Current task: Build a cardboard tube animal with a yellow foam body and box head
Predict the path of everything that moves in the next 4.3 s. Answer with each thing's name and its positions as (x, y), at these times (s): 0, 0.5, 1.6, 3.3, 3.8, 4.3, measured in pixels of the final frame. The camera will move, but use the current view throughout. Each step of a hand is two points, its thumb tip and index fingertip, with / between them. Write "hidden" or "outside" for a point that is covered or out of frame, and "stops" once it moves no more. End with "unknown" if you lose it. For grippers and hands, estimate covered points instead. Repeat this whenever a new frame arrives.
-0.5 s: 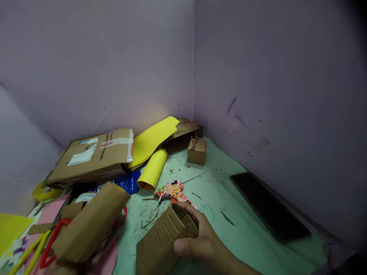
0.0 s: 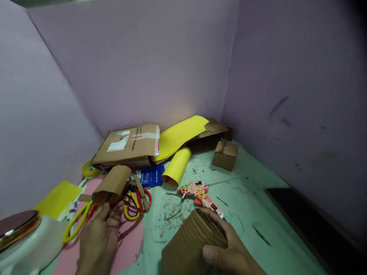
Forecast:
narrow cardboard tube: hidden (127, 179) (145, 186) stops
wide corrugated cardboard tube: (192, 244) (191, 246) hidden (191, 252) (185, 247) (179, 242)
large red and yellow scissors: (85, 214) (85, 214) (85, 214) hidden (29, 183) (8, 209)
right hand: (207, 253)/(197, 210) (203, 260)/(193, 213) unknown

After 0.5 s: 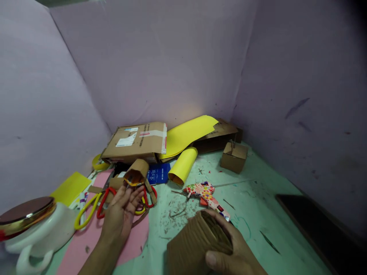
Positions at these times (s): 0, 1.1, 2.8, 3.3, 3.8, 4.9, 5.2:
narrow cardboard tube: (136, 173) (154, 182) stops
wide corrugated cardboard tube: (198, 244) hidden (197, 250) (192, 245) (187, 239) (186, 229) (186, 221)
large red and yellow scissors: (99, 203) (99, 203) hidden (55, 170) (40, 192) (144, 213) (139, 213)

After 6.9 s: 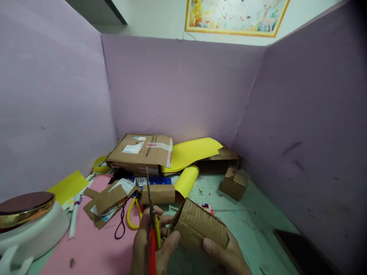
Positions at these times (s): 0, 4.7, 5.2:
wide corrugated cardboard tube: (199, 228) (212, 235) (207, 243)
large red and yellow scissors: (153, 222) (169, 237) (177, 239)
left hand: (179, 226)/(161, 214) (160, 244)/(170, 243) (161, 245)/(179, 235)
right hand: (205, 242)/(198, 213) (229, 224)/(221, 202) (212, 245)/(212, 249)

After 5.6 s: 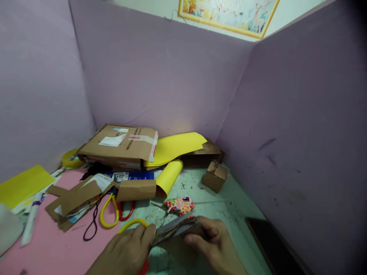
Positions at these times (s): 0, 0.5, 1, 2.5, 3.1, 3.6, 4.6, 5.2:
wide corrugated cardboard tube: (182, 241) (178, 242) (178, 244) (172, 234) (175, 243) (172, 245) (157, 225) (168, 232)
large red and yellow scissors: (152, 238) (153, 239) (154, 240) (70, 211) stops
right hand: (185, 237)/(184, 243) (183, 238)/(181, 244) (184, 239)/(185, 250) (185, 224)/(173, 211) (192, 266)/(165, 211) (170, 267)/(160, 228) (184, 226)/(181, 228) (182, 229)/(179, 238)

